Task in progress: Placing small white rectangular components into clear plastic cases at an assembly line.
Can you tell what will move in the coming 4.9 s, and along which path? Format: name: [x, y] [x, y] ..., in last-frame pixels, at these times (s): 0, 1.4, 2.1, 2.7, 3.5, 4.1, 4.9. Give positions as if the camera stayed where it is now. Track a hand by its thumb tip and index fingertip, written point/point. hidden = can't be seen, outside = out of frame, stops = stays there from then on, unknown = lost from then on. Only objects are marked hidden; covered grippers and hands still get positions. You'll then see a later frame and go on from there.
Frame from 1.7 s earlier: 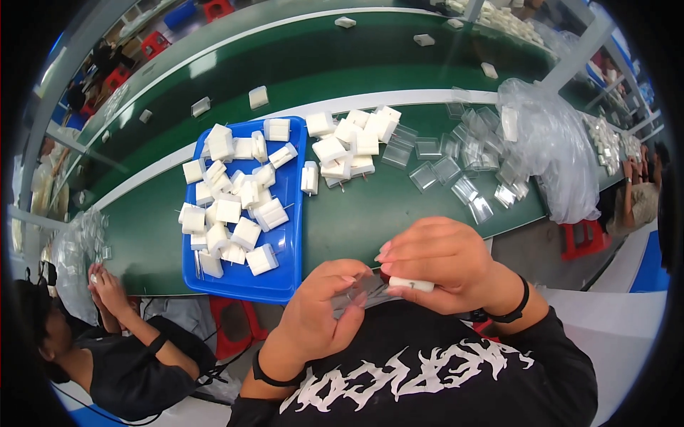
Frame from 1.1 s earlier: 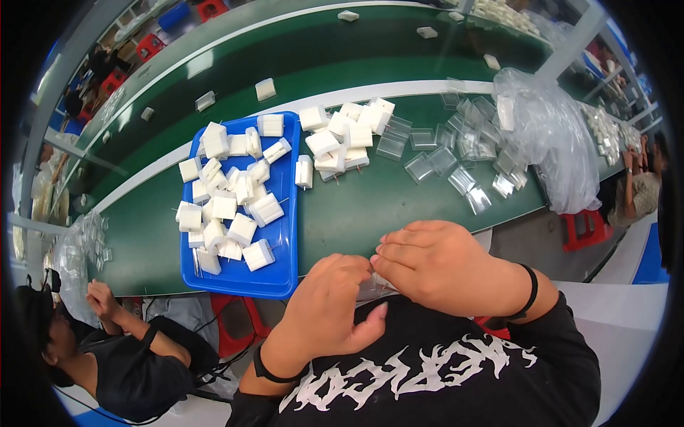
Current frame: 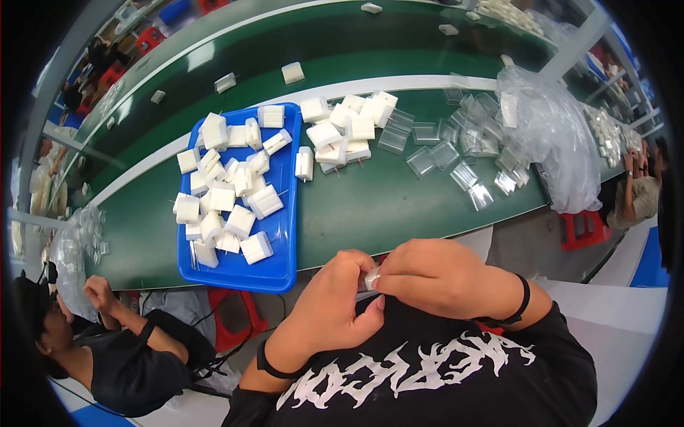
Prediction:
white rectangular component: [373, 280] [386, 267] [388, 279] [394, 290] [392, 280] [395, 296] [407, 241]
clear plastic case: [364, 285] [360, 281] hidden hidden [386, 283] [387, 298] [406, 246]
left hand: [377, 302]/[367, 269] [372, 289]/[373, 252] [370, 290]/[382, 276] [378, 303]/[393, 290] [393, 299]/[389, 264] [393, 310]/[397, 281] [382, 236]/[408, 226]
right hand: [396, 292]/[383, 281] [400, 278]/[386, 243] [400, 289]/[394, 268] [404, 302]/[398, 285] [421, 293]/[412, 272] [421, 299]/[423, 286] [410, 274]/[425, 215]

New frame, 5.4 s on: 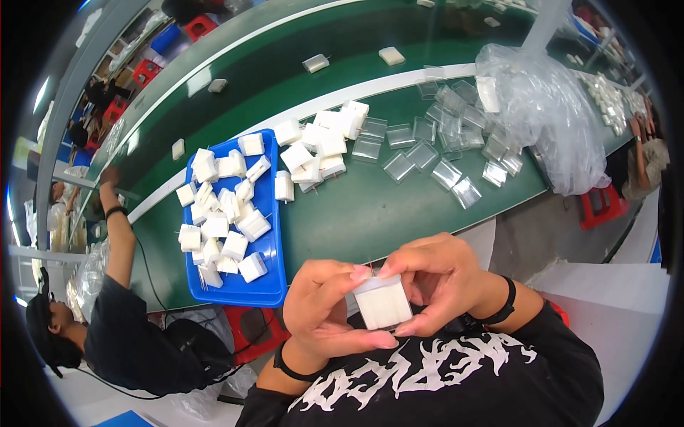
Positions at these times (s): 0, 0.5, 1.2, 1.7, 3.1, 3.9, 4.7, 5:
white rectangular component: [383, 302] [369, 307] [362, 297] [371, 305] [390, 317] [351, 292] [290, 35] [290, 35]
clear plastic case: [383, 304] [369, 308] [362, 297] [371, 305] [390, 317] [351, 292] [290, 35] [290, 35]
left hand: [399, 337]/[364, 266] [402, 342]/[368, 279] [387, 323]/[348, 265] [381, 312]/[355, 269] [385, 322]/[371, 287] [377, 306]/[354, 261] [369, 288]/[364, 254] [369, 301]/[367, 270]
right hand: [397, 332]/[373, 274] [397, 333]/[378, 281] [393, 305]/[384, 273] [396, 309]/[395, 292] [400, 328]/[379, 276] [392, 314]/[370, 262] [403, 139]/[394, 110] [403, 143]/[390, 116]

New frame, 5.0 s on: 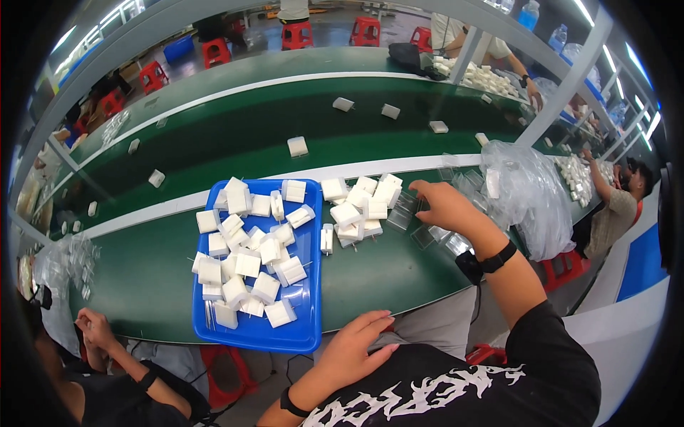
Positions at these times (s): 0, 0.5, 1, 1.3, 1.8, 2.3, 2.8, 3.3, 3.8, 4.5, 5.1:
white rectangular component: [376, 210] [376, 210] [380, 205] [391, 292] [412, 304] [432, 306] [457, 306] [430, 321] hidden hidden [420, 324]
clear plastic case: [423, 204] [366, 318] [357, 311] [351, 307] [369, 312] [387, 316] [404, 319] [405, 329] [409, 322] [405, 329] [402, 330]
left hand: [393, 348]/[392, 320] [377, 321]/[352, 282] [369, 343]/[367, 314] [371, 312]/[360, 288] [395, 323]/[394, 298] [411, 325]/[411, 299] [409, 328]/[405, 309] [398, 333]/[407, 316] [414, 329]/[410, 311] [413, 342]/[402, 318] [414, 349]/[401, 320]
right hand: [421, 216]/[412, 192] [377, 316]/[366, 285] [396, 222]/[383, 203] [415, 298]/[402, 283] [428, 324]/[418, 303] [436, 329]/[424, 298] [438, 310]/[442, 293] [420, 324]/[422, 309] [421, 313]/[409, 298] [427, 328]/[424, 322] [434, 337]/[430, 330]

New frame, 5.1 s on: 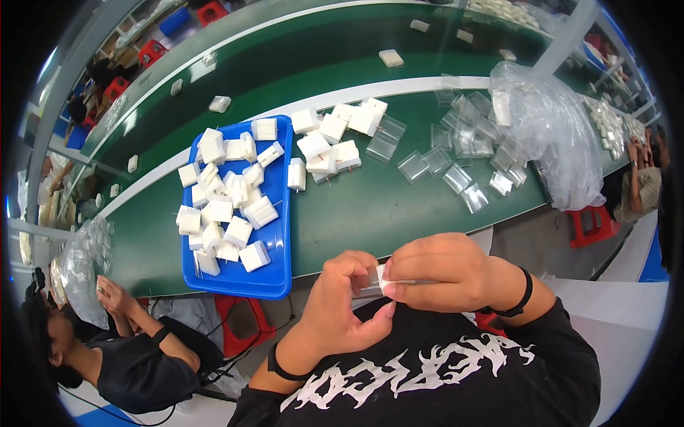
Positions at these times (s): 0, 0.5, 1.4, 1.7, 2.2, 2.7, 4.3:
white rectangular component: [384, 278] [388, 276] [392, 273] [389, 269] [386, 266] [387, 280] [396, 287]
clear plastic case: [369, 282] [369, 283] [362, 284] [361, 275] [361, 273] [376, 285] [384, 289]
left hand: [389, 305]/[366, 269] [380, 301]/[369, 282] [383, 297]/[359, 263] [374, 293]/[360, 250] [367, 292]/[360, 258] [375, 294]/[378, 277] [393, 303]/[394, 272]
right hand: [405, 295]/[397, 287] [410, 292]/[404, 285] [403, 283]/[390, 262] [399, 288]/[387, 264] [403, 280]/[391, 254] [403, 291]/[393, 267] [424, 299]/[418, 280]

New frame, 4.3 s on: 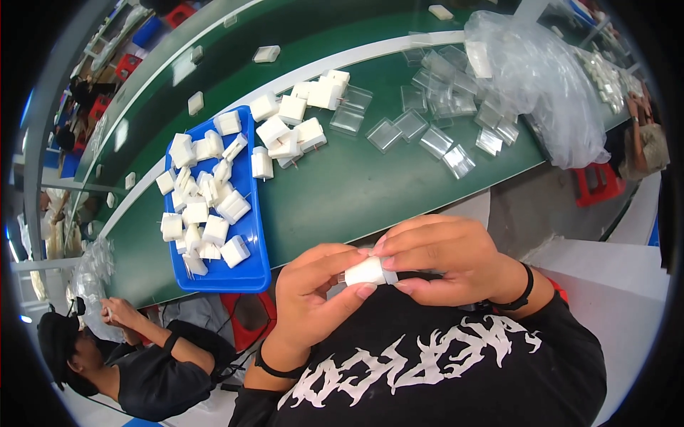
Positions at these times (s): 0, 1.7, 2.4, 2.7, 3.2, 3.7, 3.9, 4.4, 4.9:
white rectangular component: [369, 272] [405, 221] [318, 295] [281, 284] [279, 281] [303, 265] [322, 268] [329, 261] [346, 273]
clear plastic case: [356, 275] [405, 226] [318, 297] [281, 285] [279, 282] [303, 267] [322, 269] [329, 261] [346, 273]
left hand: [369, 288]/[366, 255] [398, 262]/[373, 184] [356, 323]/[315, 263] [335, 321]/[282, 257] [329, 315]/[287, 246] [303, 278]/[311, 220] [331, 300]/[302, 236] [354, 295]/[309, 243] [360, 292]/[328, 248]
right hand: [403, 283]/[388, 264] [412, 264]/[402, 193] [364, 328]/[331, 270] [340, 320]/[304, 247] [337, 303]/[308, 250] [346, 283]/[321, 231] [357, 285]/[338, 236] [370, 280]/[354, 245] [375, 286]/[375, 271]

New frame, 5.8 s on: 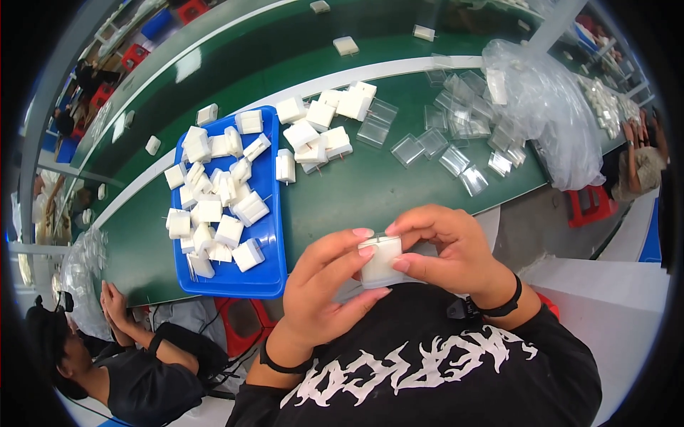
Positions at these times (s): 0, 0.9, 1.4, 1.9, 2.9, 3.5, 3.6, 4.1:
white rectangular component: [382, 262] [379, 60] [341, 41] stops
clear plastic case: [382, 262] [379, 60] [341, 41] stops
clear plastic case: [407, 149] [407, 149] [406, 151] [337, 254] hidden [225, 282] [212, 291] hidden
white rectangular component: [153, 144] [153, 144] [153, 144] [153, 144] [157, 130] [139, 104] [87, 174] [352, 320]
left hand: [384, 291]/[368, 246] [378, 270]/[362, 225] [375, 262]/[371, 230] [369, 267]/[334, 207] [317, 317]/[316, 283] [227, 288]/[207, 253] [192, 296]/[199, 252] [319, 305]/[337, 269]
right hand: [399, 272]/[389, 230] [405, 83]/[412, 64] [421, 157]/[406, 124] [338, 256]/[347, 223] [196, 122]/[202, 109] [166, 122]/[169, 104] [143, 169]/[139, 137] [358, 313]/[313, 248]

